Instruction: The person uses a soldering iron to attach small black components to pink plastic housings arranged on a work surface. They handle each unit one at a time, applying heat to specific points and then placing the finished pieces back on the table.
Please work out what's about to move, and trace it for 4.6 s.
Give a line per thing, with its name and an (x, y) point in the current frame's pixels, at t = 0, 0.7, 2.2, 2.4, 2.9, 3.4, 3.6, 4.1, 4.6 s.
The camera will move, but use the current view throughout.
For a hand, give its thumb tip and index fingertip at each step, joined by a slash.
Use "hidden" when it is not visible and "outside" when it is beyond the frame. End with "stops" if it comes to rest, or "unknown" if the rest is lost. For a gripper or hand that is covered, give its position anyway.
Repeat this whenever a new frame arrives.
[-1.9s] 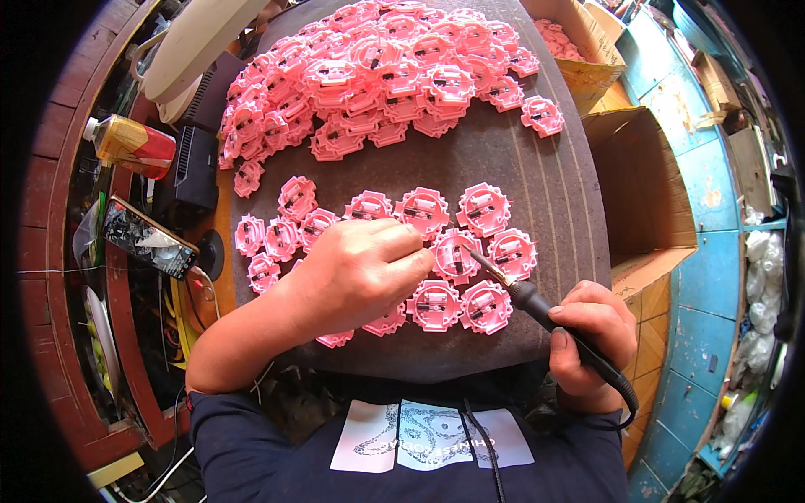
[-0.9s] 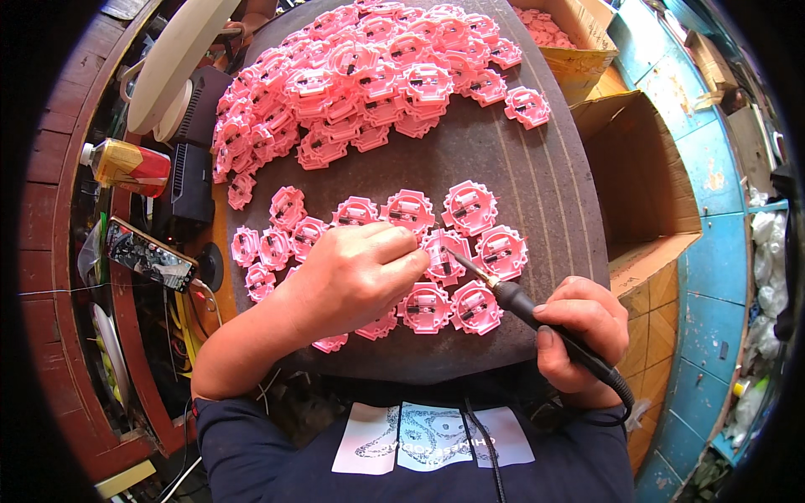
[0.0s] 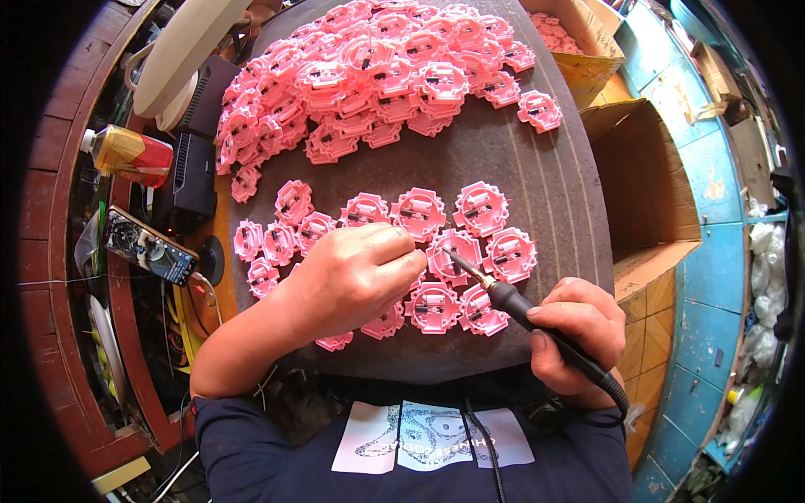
black soldering iron: (521, 309) (529, 325) (526, 327) (524, 327) (525, 327) (523, 326) (524, 327) (530, 330) (533, 364)
thin solder wire: (428, 248) (432, 269) (436, 264) (432, 266) (439, 266) (439, 265) (440, 266) (426, 267) (431, 299)
left hand: (407, 274)/(413, 263) (406, 290)/(418, 276) (410, 286)/(422, 272) (402, 283)/(414, 272) (405, 293)/(420, 276) (412, 287)/(424, 273) (411, 286)/(423, 272) (390, 289)/(406, 276) (398, 321)/(412, 308)
right hand: (526, 331)/(534, 311) (534, 345)/(539, 328) (531, 346)/(537, 330) (529, 346)/(534, 329) (530, 350)/(535, 330) (529, 348)/(534, 328) (529, 349)/(534, 329) (532, 350)/(539, 331) (539, 386)/(547, 368)

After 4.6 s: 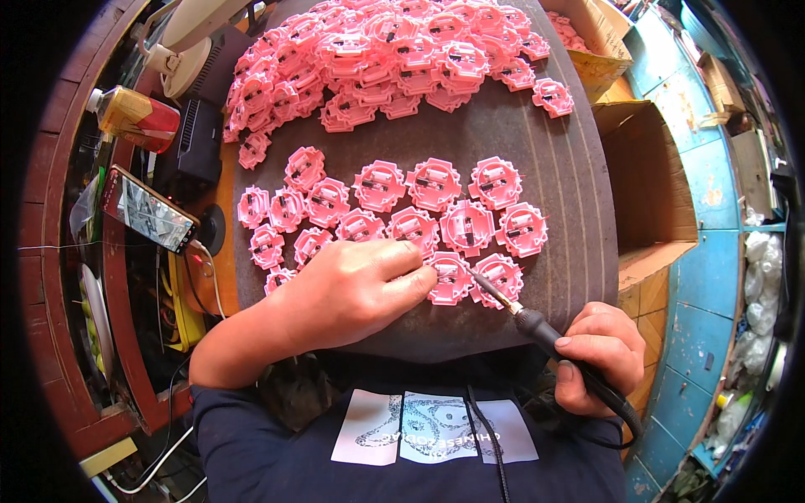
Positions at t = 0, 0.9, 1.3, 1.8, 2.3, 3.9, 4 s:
black soldering iron: (546, 337) (572, 337) (570, 336) (570, 339) (558, 343) stops
thin solder wire: (443, 270) (490, 270) (489, 269) (477, 274) (476, 279) (467, 268) (467, 268)
left hand: (407, 293)/(423, 278) (451, 291)/(473, 275) (452, 289)/(473, 275) (439, 294)/(459, 280) (442, 303)/(457, 285) (434, 285)/(449, 276) (435, 284)/(450, 275)
right hand: (550, 361)/(561, 340) (575, 355)/(588, 342) (572, 355)/(584, 340) (572, 361)/(586, 345) (561, 363)/(571, 348) stops

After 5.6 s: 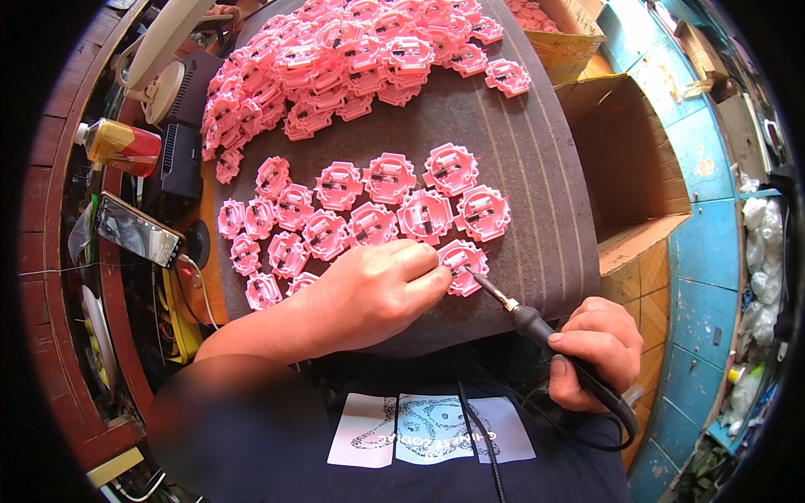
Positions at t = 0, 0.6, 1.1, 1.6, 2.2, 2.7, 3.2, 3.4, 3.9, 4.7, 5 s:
black soldering iron: (542, 333) (542, 334) (563, 314) (560, 282) (550, 275) (549, 274) (548, 274) (549, 274) (552, 275) (562, 271) (561, 271)
thin solder wire: (457, 268) (458, 268) (456, 248) (465, 217) (464, 212) (465, 210) (465, 206) (466, 206) (462, 206) (479, 202) (481, 200)
left hand: (426, 290)/(438, 278) (426, 287)/(440, 275) (427, 270)/(443, 256) (431, 242)/(447, 226) (434, 236)/(447, 218) (433, 233)/(446, 218) (437, 231)/(450, 215) (437, 230)/(450, 215) (431, 230)/(446, 214) (453, 226)/(469, 209) (455, 223)/(468, 208)
right hand: (547, 352)/(554, 337) (548, 353)/(554, 338) (565, 339)/(579, 317) (560, 309)/(577, 282) (551, 301)/(564, 274) (548, 303)/(562, 274) (549, 301)/(562, 274) (549, 301)/(562, 273) (553, 302)/(566, 273) (563, 296)/(577, 270) (562, 295)/(576, 269)

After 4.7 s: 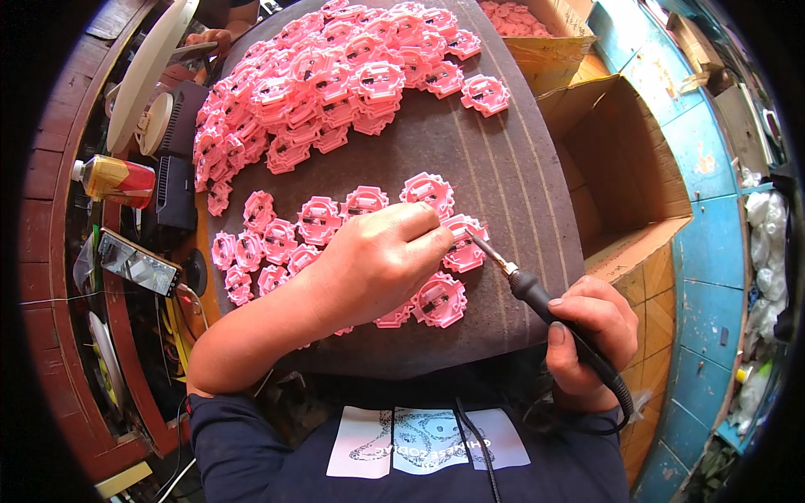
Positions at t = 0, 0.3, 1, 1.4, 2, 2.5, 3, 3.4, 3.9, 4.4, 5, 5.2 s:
black soldering iron: (541, 302) (540, 302) (546, 313) (542, 313) (541, 313) (540, 314) (565, 316) (482, 349) (429, 377) (523, 365) (615, 371) (632, 365)
thin solder wire: (458, 230) (460, 229) (460, 242) (460, 243) (456, 243) (450, 246) (411, 325) (422, 419) (421, 430) (388, 389) (430, 325) (430, 338)
left hand: (432, 255)/(447, 239) (435, 253)/(446, 238) (432, 269)/(446, 253) (432, 270)/(447, 253) (427, 269)/(440, 254) (420, 274)/(431, 259) (385, 339)/(396, 331) (405, 424)/(402, 420) (412, 434)/(404, 432) (364, 396)/(363, 391) (412, 335)/(416, 323) (398, 346)/(404, 337)
right hand: (543, 326)/(556, 302) (543, 325)/(555, 301) (548, 337)/(562, 315) (545, 336)/(557, 314) (544, 337)/(557, 315) (544, 338)/(556, 317) (566, 354)/(583, 312) (482, 415)/(491, 374) (429, 422)/(437, 414) (497, 430)/(523, 391) (590, 430)/(613, 387) (612, 417)/(630, 380)

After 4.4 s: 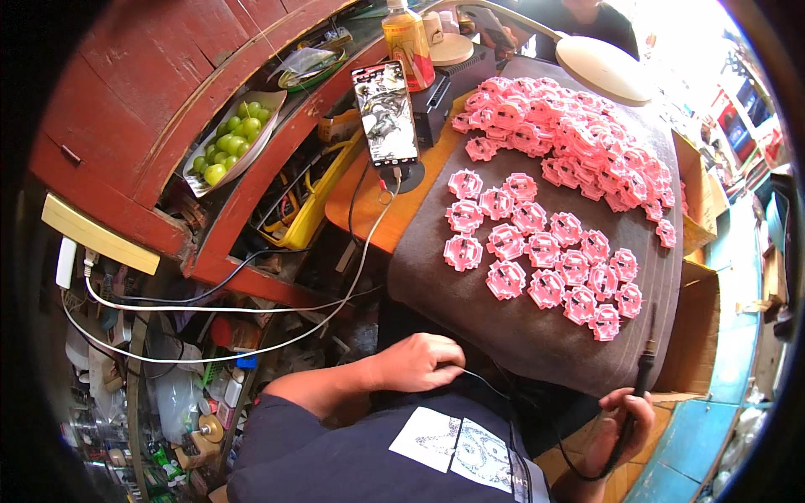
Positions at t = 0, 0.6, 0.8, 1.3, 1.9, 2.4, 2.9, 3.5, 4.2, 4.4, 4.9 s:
black soldering iron: (643, 373) (681, 395) (684, 402) (689, 407) (716, 413) (716, 402) (693, 371) (547, 299) (486, 237) stops
thin solder wire: (481, 380) (493, 363) (501, 370) (535, 398) (503, 381) hidden hidden hidden hidden hidden hidden
left hand: (455, 375)/(454, 371) (475, 361)/(482, 354) (464, 361)/(470, 358) (478, 409)/(496, 403) (473, 390)/(487, 377) (467, 359)/(466, 364) (456, 371)/(460, 347) (459, 281)/(465, 265) stops
right hand: (602, 421)/(627, 398) (653, 438)/(673, 412) (660, 440)/(678, 416) (655, 459)/(681, 429) (674, 470)/(709, 435) (677, 457)/(708, 425) (666, 434)/(689, 393) (525, 348)/(528, 320) (463, 289)/(460, 249) (464, 288)/(460, 250) (471, 286)/(465, 244)

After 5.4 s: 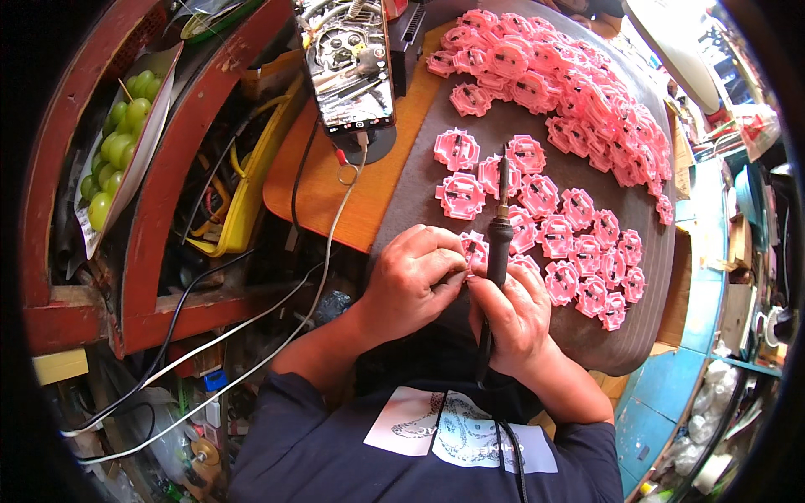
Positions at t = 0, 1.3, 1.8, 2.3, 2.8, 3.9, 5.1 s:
black soldering iron: (498, 251) (558, 334) (528, 339) (524, 337) (525, 334) (566, 336) (580, 339)
right hand: (470, 309)/(467, 277) (543, 404)/(562, 343) (523, 372)/(534, 346) (524, 365)/(533, 342) (525, 362)/(536, 336) (565, 372)/(579, 342) (578, 376)/(594, 346)

